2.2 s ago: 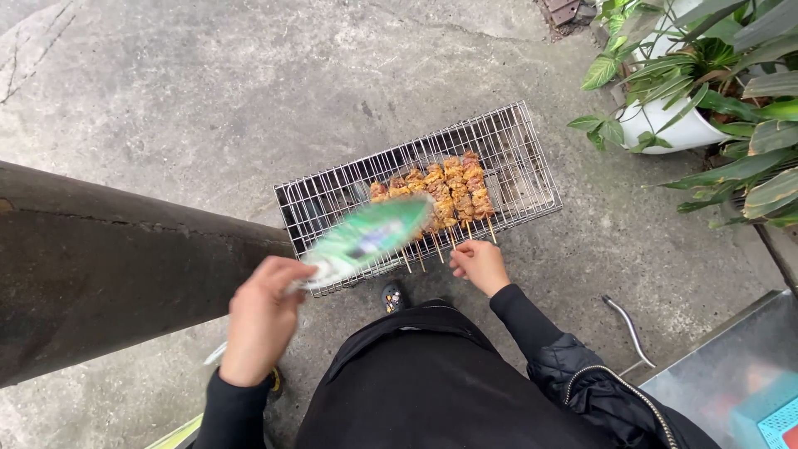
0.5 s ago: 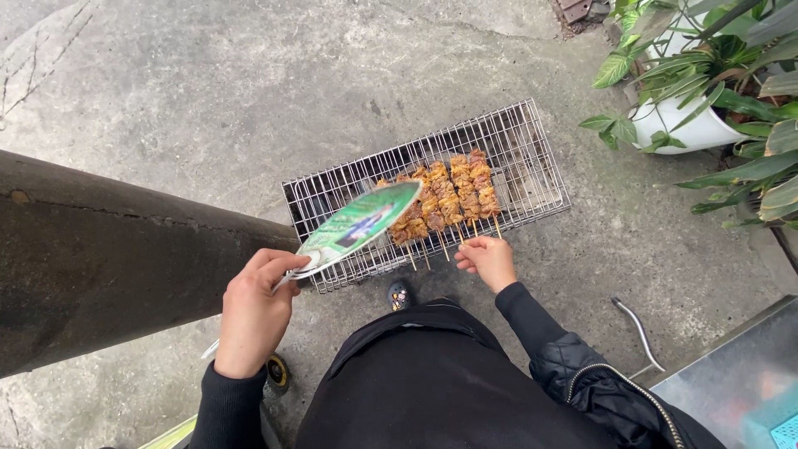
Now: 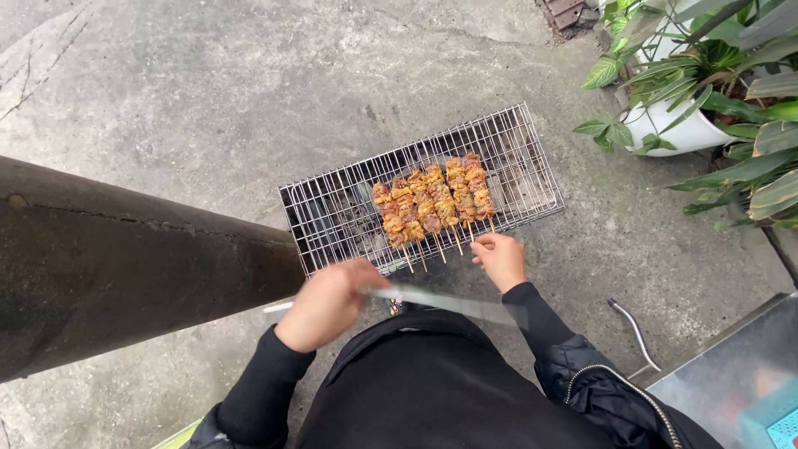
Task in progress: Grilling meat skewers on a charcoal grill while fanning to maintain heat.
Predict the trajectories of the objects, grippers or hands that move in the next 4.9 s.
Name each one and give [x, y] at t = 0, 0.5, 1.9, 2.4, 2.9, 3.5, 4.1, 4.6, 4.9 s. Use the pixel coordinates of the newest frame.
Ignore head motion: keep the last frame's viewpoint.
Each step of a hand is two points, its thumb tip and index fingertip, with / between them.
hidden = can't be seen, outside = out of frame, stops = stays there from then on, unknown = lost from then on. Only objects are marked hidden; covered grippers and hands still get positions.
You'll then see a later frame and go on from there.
green and white hand fan: [436, 302] [408, 244] [390, 240] [393, 244] [400, 254] [657, 152] [549, 279] [543, 247] [559, 198]
left hand: [349, 286]/[379, 276] [333, 283]/[358, 267] [327, 295]/[344, 278] [325, 296]/[345, 278] [325, 299]/[345, 280] [444, 293]/[446, 288] [419, 270]/[416, 268] [412, 266]/[404, 262] [407, 269]/[404, 264]
right hand: [473, 248]/[475, 243] [480, 242]/[478, 238] [491, 235]/[493, 235] [493, 230]/[490, 228] [494, 230]/[494, 229] [585, 215]/[568, 226] [644, 290]/[612, 270] [639, 292]/[610, 265] [649, 274]/[623, 243]

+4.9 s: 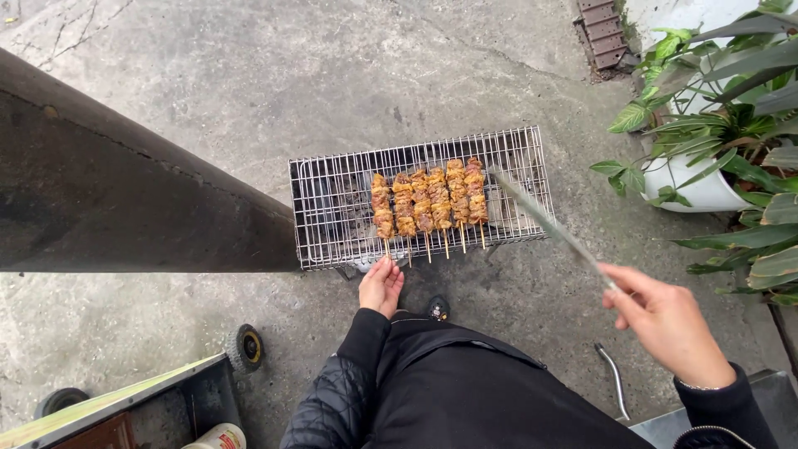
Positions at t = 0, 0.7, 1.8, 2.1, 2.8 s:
green and white hand fan: [539, 215] [484, 326] [552, 210] [536, 222] [502, 277]
left hand: [390, 260]/[388, 255] [411, 265]/[407, 259] stops
right hand: [608, 302]/[590, 268] [587, 326]/[560, 302] [607, 309]/[589, 276] [613, 296]/[595, 265] [593, 322]/[570, 302]

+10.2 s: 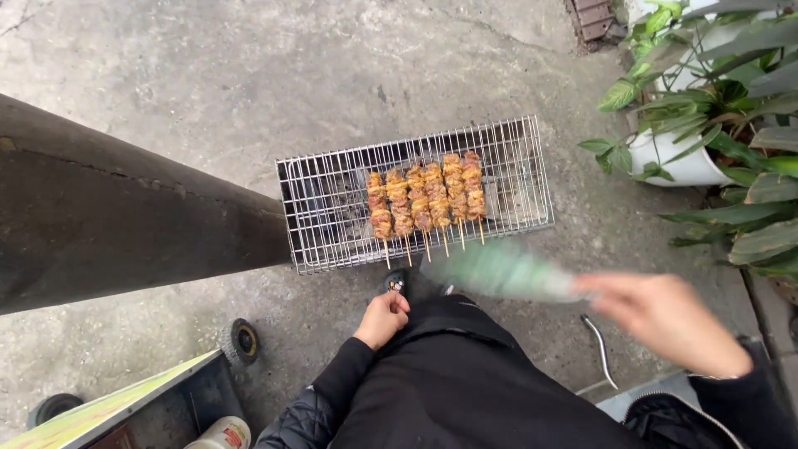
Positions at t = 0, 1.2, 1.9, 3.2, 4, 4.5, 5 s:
green and white hand fan: [499, 272] [554, 280] [616, 153] [572, 159] [553, 234] [546, 266] [607, 143]
left hand: [400, 320]/[405, 312] [452, 256]/[443, 250] [449, 252]/[450, 248] [435, 260]/[428, 257] [431, 258]/[429, 253] [442, 265]/[438, 260] [462, 255]/[461, 250]
right hand: [596, 306]/[573, 282] [659, 269]/[620, 261] [710, 218]/[687, 192] [665, 227]/[641, 203] [658, 254]/[629, 233] [649, 274]/[614, 257] [698, 209]/[675, 187]

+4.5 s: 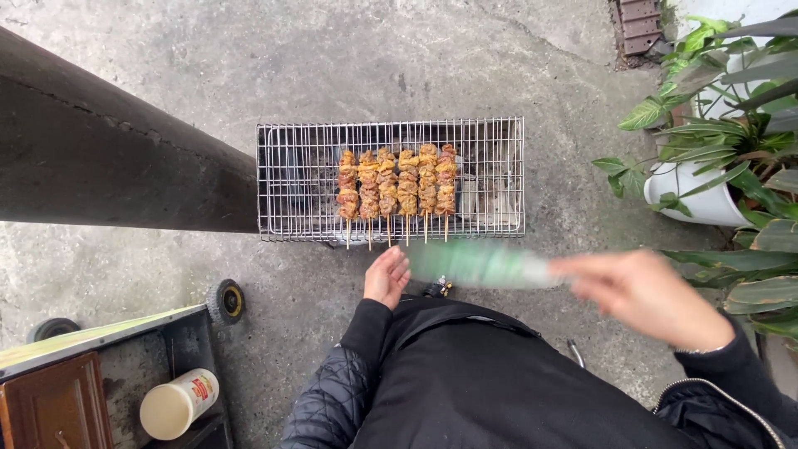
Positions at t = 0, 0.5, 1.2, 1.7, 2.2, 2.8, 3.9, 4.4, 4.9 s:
green and white hand fan: [474, 263] [556, 144] [553, 195] [552, 204] [504, 281] [496, 301] [512, 197] [450, 251] [495, 158]
left hand: [398, 252]/[398, 247] [422, 246]/[424, 242] [428, 244]/[431, 239] [433, 245]/[428, 240] [447, 242]/[445, 235] [441, 250]/[440, 246] [374, 256]/[374, 251] [373, 245]/[375, 240] [354, 258]/[357, 254]
right hand: [573, 288]/[543, 266] [636, 228]/[618, 201] [633, 254]/[612, 226] [640, 258]/[619, 226] [606, 293]/[579, 279] [604, 306]/[574, 292] [581, 260]/[564, 231] [543, 282]/[524, 263] [557, 259]/[549, 228]

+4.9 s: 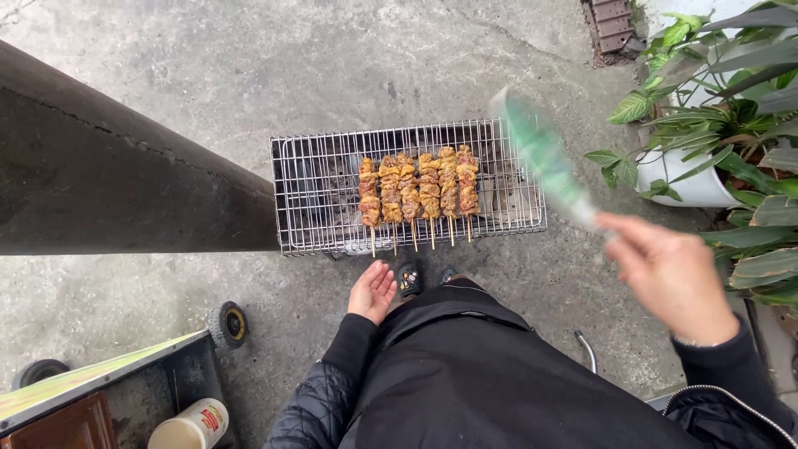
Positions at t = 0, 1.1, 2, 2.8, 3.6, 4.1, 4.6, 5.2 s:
green and white hand fan: [539, 152] [525, 180] [546, 174] [526, 236] [506, 284] [572, 183] [559, 187] [578, 166]
left hand: [380, 265]/[380, 261] [377, 247]/[379, 243] [376, 247]/[375, 249] [378, 257]/[376, 253] [384, 258]/[381, 255] [384, 258]/[382, 255] [381, 257]/[379, 254] [378, 260]/[377, 258]
right hand: [613, 246]/[599, 217] [607, 247]/[589, 219] [619, 240]/[602, 210] [610, 261]/[583, 236] [604, 291]/[574, 274] [641, 261]/[626, 224] [652, 256]/[637, 220] [634, 251]/[621, 220]

